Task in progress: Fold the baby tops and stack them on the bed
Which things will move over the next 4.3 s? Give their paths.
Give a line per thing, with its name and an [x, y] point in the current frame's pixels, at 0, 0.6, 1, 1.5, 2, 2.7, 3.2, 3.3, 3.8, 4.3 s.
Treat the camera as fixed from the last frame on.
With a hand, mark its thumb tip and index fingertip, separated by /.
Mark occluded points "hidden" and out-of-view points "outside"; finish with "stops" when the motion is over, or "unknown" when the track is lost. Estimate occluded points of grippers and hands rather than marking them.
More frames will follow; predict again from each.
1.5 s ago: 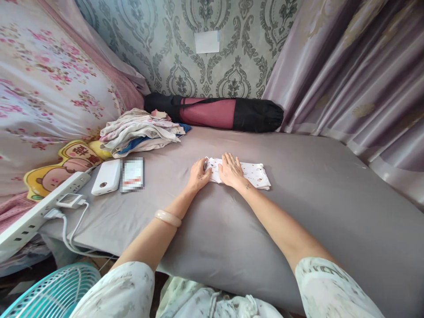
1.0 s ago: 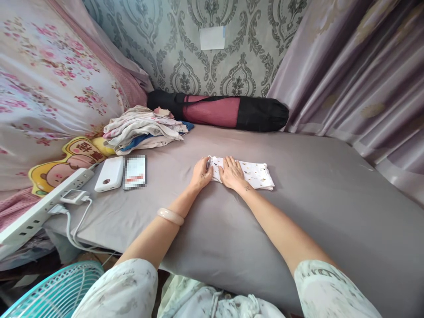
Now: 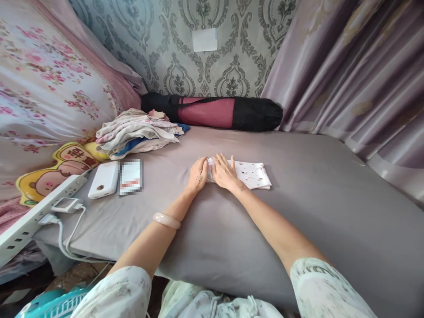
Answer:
left hand: [206, 163]/[209, 158] [216, 172]/[218, 164] [218, 173]/[219, 165] [219, 174]/[220, 166] [218, 174]/[219, 166] [218, 174]/[219, 166] [225, 181]/[219, 166] unknown
right hand: [213, 165]/[213, 157] [220, 170]/[219, 162] [229, 169]/[233, 161] [235, 168]/[238, 160] [239, 171]/[241, 164] [251, 172]/[254, 165] [238, 180]/[245, 166] [237, 180]/[245, 167] [267, 168]/[266, 174] [259, 174]/[261, 175]

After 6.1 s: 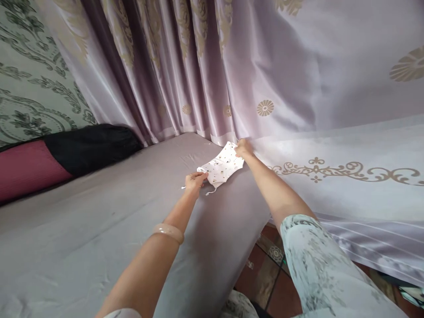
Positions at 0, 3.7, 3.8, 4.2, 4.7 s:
right hand: [236, 150]/[235, 147] [122, 229]/[127, 228] [123, 229]/[127, 227] stops

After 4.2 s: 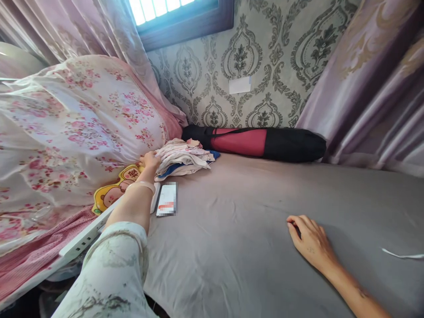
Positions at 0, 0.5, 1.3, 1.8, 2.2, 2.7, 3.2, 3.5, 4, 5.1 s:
pale pink long-sleeved baby top: [174, 151] [191, 156] [235, 169] [258, 194] [274, 202] [298, 215] [322, 254] [318, 254] [327, 252] [281, 224]
right hand: [291, 225]/[287, 224] [291, 225]/[287, 223] [291, 224]/[286, 224] [290, 222]/[285, 218] [300, 220]/[295, 223] [339, 224]/[334, 226] [355, 240]/[335, 238] [355, 239]/[337, 235] [380, 240]/[359, 234] [322, 205]/[323, 206]

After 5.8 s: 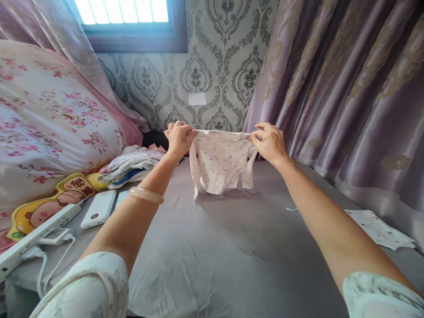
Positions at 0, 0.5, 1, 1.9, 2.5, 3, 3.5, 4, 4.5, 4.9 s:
pale pink long-sleeved baby top: [221, 161] [222, 162] [227, 155] [226, 172] [228, 170] [226, 155] [223, 175] [219, 212] stops
right hand: [248, 135]/[248, 138] [249, 136]/[247, 140] [253, 134]/[250, 138] [247, 142]/[250, 145] [250, 137]/[251, 141] [254, 133]/[252, 137] [260, 140]/[258, 148] [237, 176]/[240, 180] stops

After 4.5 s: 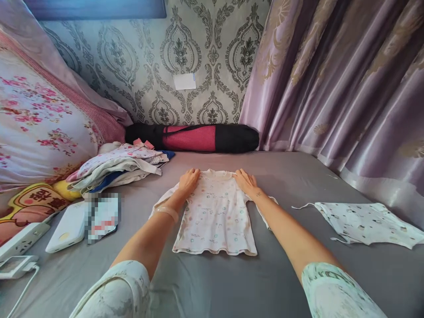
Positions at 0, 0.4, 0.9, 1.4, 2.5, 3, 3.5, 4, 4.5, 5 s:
pale pink long-sleeved baby top: [215, 212] [215, 212] [215, 212] [215, 212] [215, 201] stops
left hand: [199, 175]/[199, 175] [200, 171]/[199, 172] [208, 170]/[207, 170] [207, 169]/[204, 169] [243, 185]/[243, 178] stops
right hand: [234, 175]/[235, 176] [234, 172]/[236, 172] [227, 170]/[226, 170] [227, 170]/[227, 170] [275, 192]/[267, 187] [293, 193]/[280, 189] [275, 193]/[277, 195] [285, 186]/[288, 181] [295, 192]/[292, 188] [246, 181]/[246, 175]

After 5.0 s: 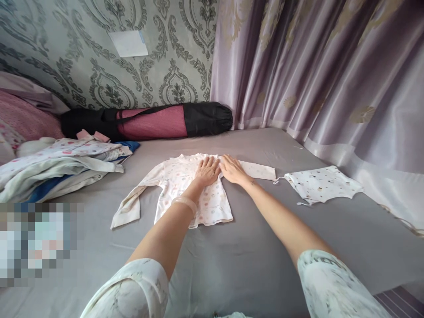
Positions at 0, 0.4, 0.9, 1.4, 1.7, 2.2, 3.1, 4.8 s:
left hand: [219, 169]/[219, 160] [220, 168]/[218, 160] [220, 169]/[218, 160] [219, 168]/[215, 161] [218, 185]/[210, 174] [221, 187]/[213, 176] [130, 204]/[122, 205] [90, 187]/[90, 184]
right hand: [222, 163]/[222, 157] [225, 167]/[228, 161] [248, 170]/[250, 163] [239, 167]/[239, 160] [209, 163]/[209, 157] [206, 164]/[210, 156] [164, 172]/[162, 167] [159, 173]/[163, 165]

